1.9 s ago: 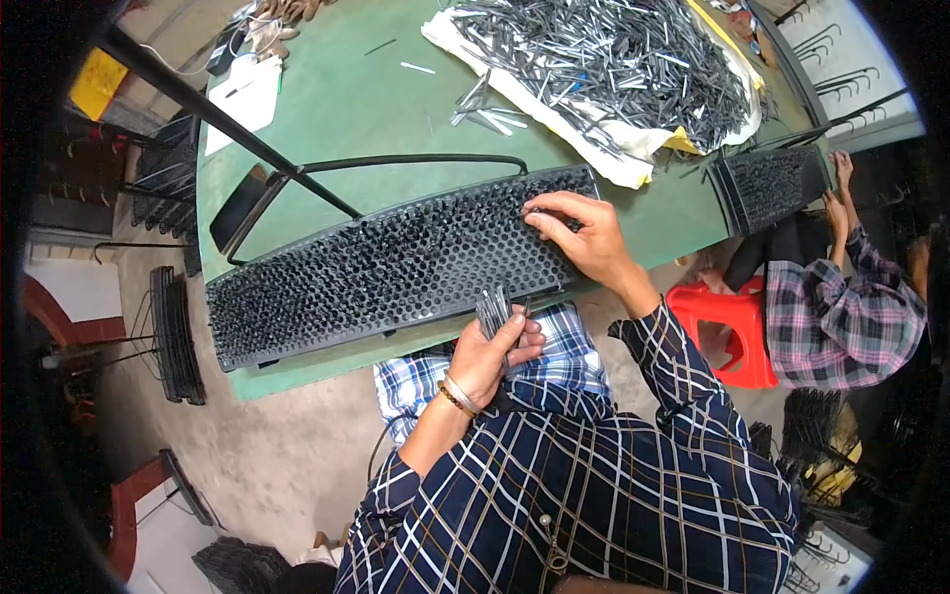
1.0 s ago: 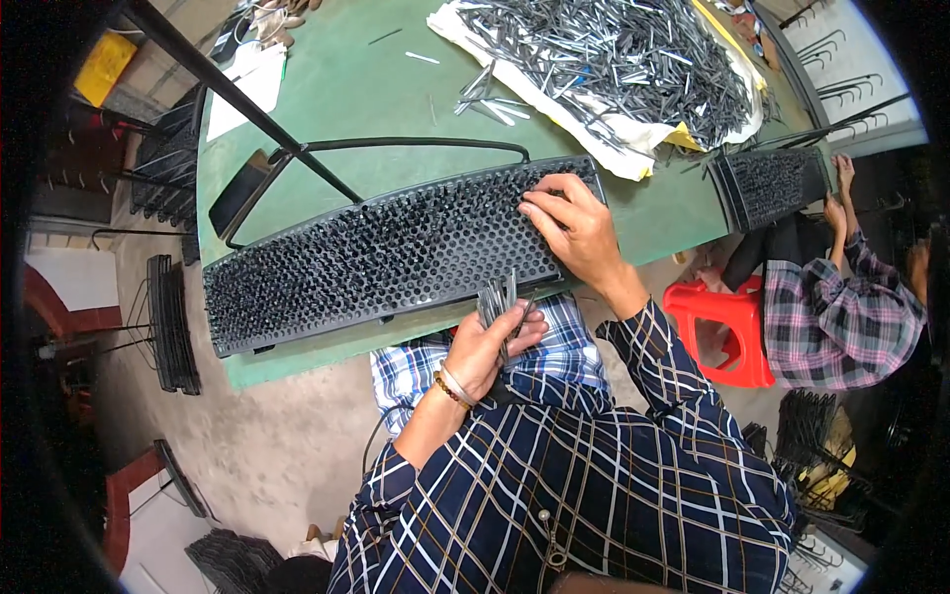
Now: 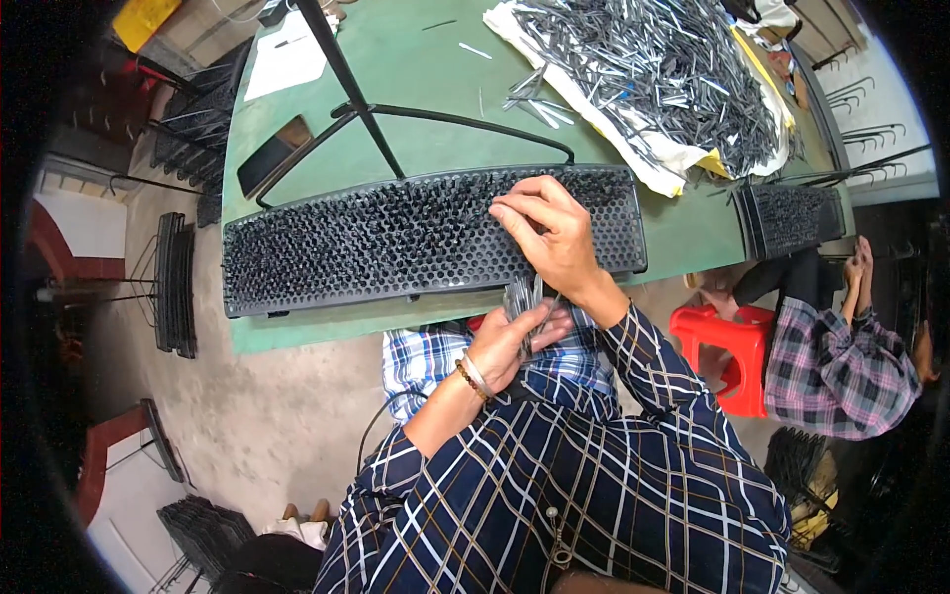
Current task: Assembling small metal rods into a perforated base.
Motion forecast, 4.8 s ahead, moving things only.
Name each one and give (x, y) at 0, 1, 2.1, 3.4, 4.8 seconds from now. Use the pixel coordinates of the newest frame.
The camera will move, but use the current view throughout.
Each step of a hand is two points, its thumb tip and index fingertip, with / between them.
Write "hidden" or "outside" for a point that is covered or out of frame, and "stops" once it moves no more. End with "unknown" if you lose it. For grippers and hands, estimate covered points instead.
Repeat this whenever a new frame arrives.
bundle of small metal rods: (522, 304) (526, 302) (524, 300) (506, 292) (504, 295)
left hand: (545, 305)/(555, 304) (548, 308)/(558, 305) (546, 307)/(553, 300) (530, 295)/(543, 290) (527, 298)/(538, 293)
right hand: (500, 215)/(502, 205) (562, 205)/(568, 195) (579, 199)/(583, 195) (538, 254)/(535, 254) (510, 220)/(511, 211)

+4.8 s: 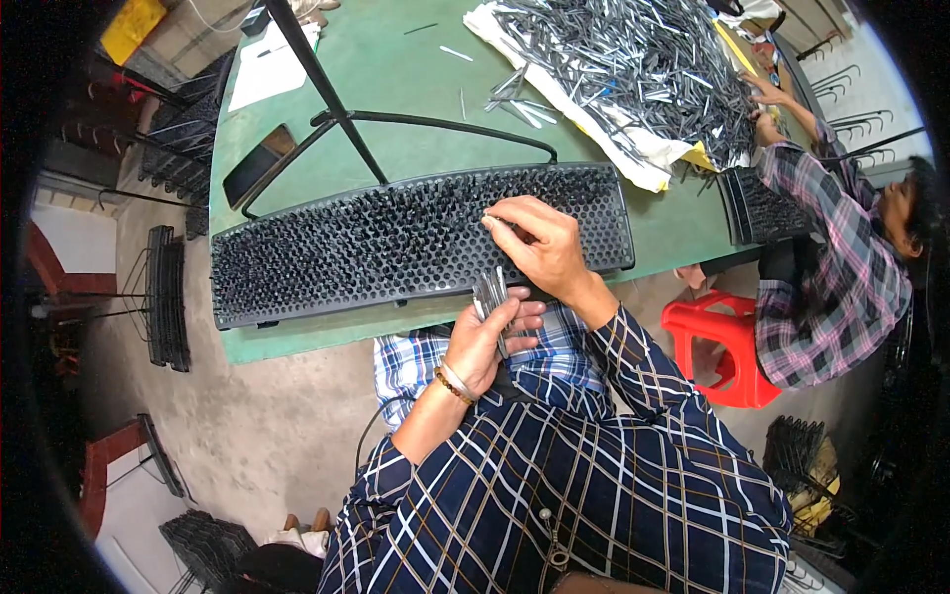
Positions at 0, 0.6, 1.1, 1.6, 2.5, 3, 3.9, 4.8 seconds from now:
right hand: (494, 222)/(495, 213) (497, 215)/(500, 208) (498, 220)/(499, 210) (493, 224)/(495, 211) (472, 230)/(470, 211) (477, 235)/(470, 218) (478, 226)/(477, 216) (469, 229)/(463, 212)

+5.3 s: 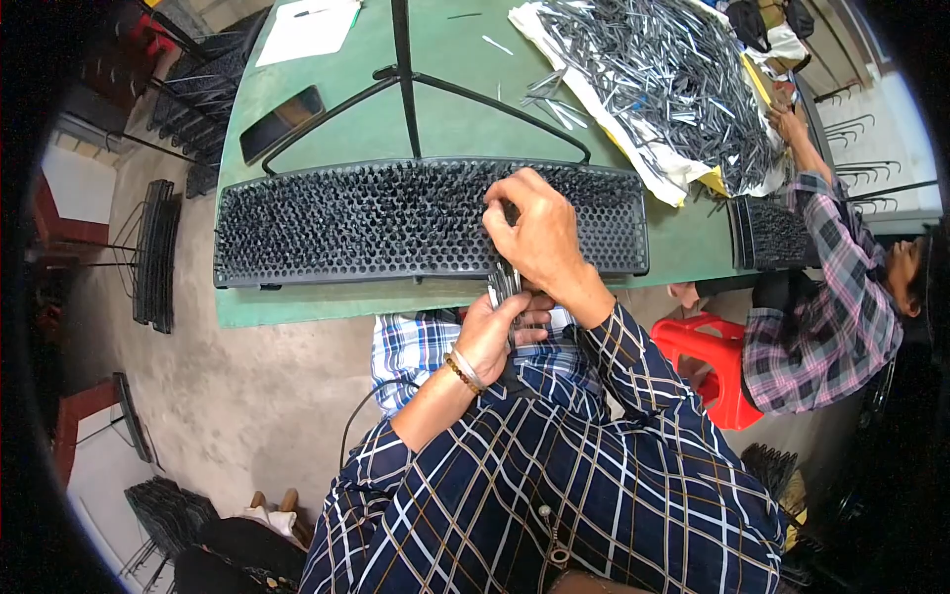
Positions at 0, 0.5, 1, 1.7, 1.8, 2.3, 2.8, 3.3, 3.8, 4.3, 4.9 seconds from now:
right hand: (497, 205)/(496, 198) (509, 211)/(513, 205) (498, 217)/(510, 214) (516, 192)/(518, 188) (524, 186)/(525, 180) (514, 202)/(515, 196) (487, 210)/(492, 202) (489, 212)/(494, 209) (503, 211)/(503, 201) (523, 215)/(516, 198) (525, 269)/(520, 265)

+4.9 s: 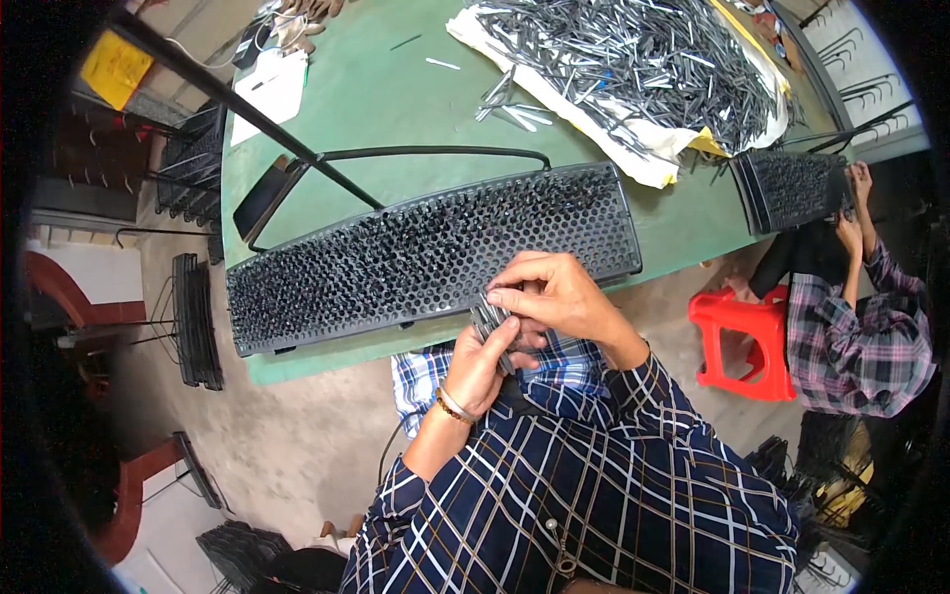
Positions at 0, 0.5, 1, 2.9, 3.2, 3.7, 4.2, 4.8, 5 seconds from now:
left hand: (513, 318)/(528, 314) (512, 314)/(527, 308) (506, 315)/(518, 311) (507, 318)/(520, 309) (496, 310)/(513, 304) (499, 312)/(519, 308) stops
right hand: (498, 298)/(497, 293) (499, 225)/(500, 209) (489, 226)/(488, 210) (501, 292)/(499, 282) (502, 280)/(504, 280) (489, 236)/(490, 226) (480, 241)/(480, 231) (488, 236)/(489, 222) (490, 238)/(493, 223)

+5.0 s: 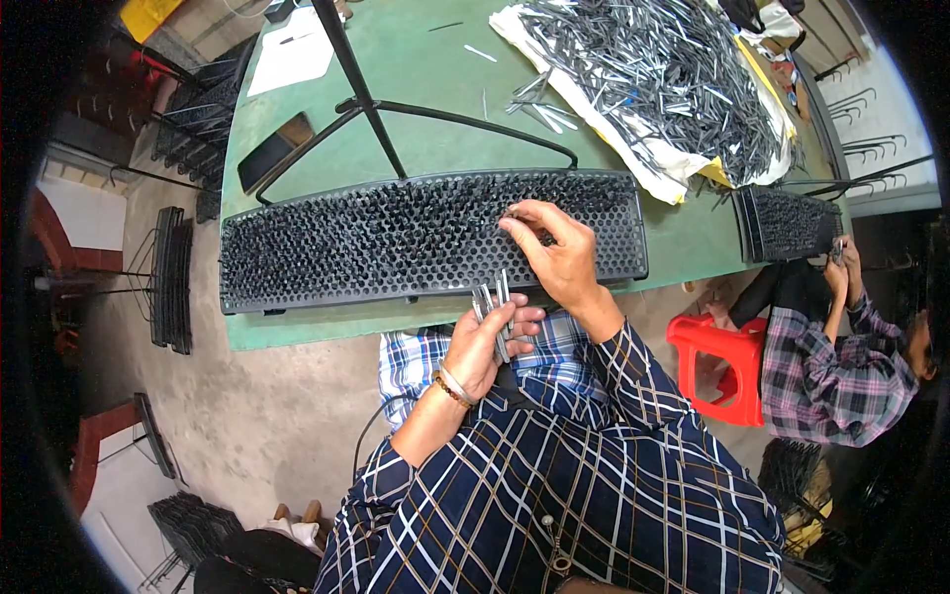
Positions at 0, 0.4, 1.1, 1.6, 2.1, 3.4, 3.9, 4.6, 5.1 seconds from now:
bundle of small metal rods: (493, 306) (500, 306) (501, 308) (502, 308) (503, 308) hidden (508, 303) (510, 311) (517, 323)
right hand: (513, 224)/(517, 209) (504, 237)/(506, 221) (506, 230)/(513, 220) (507, 235)/(513, 221) (527, 281)/(524, 274) (530, 222)/(531, 206) (539, 262)/(534, 249) (562, 207)/(558, 199) (559, 212)/(556, 203)

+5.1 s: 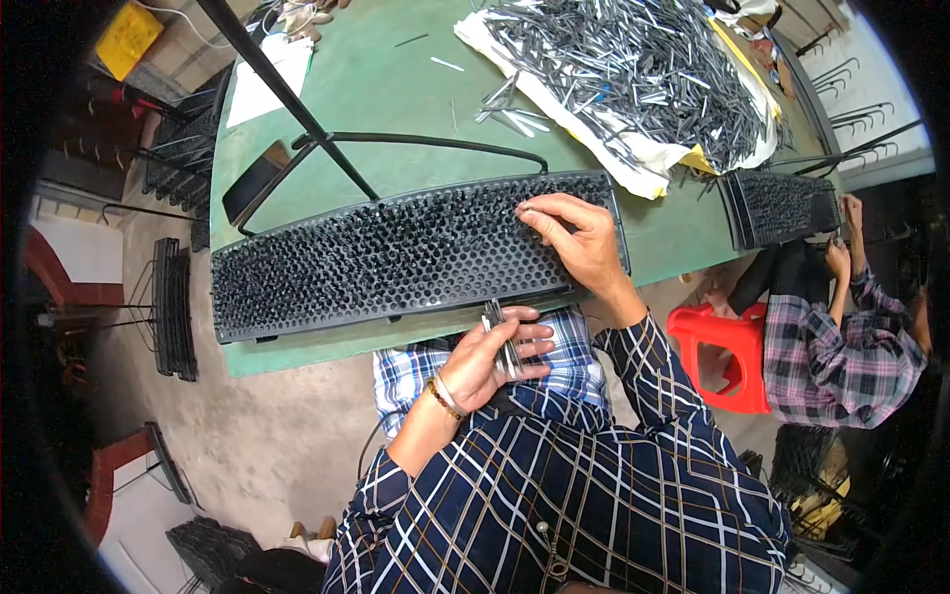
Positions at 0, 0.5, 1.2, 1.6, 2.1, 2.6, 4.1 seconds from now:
bundle of small metal rods: (500, 334) (499, 330) (500, 325) (498, 328) (492, 334) (494, 341) (467, 318)
left hand: (513, 318)/(535, 314) (520, 325)/(536, 318) (519, 321)/(536, 318) (517, 327)/(534, 322) (516, 340)/(531, 330) (521, 346)/(535, 342) (491, 313)/(513, 312)
right hand: (531, 219)/(527, 211) (531, 225)/(525, 216) (521, 234)/(521, 223) (519, 233)/(522, 221) (526, 225)/(528, 215) (531, 224)/(535, 215) (507, 263)/(504, 259)

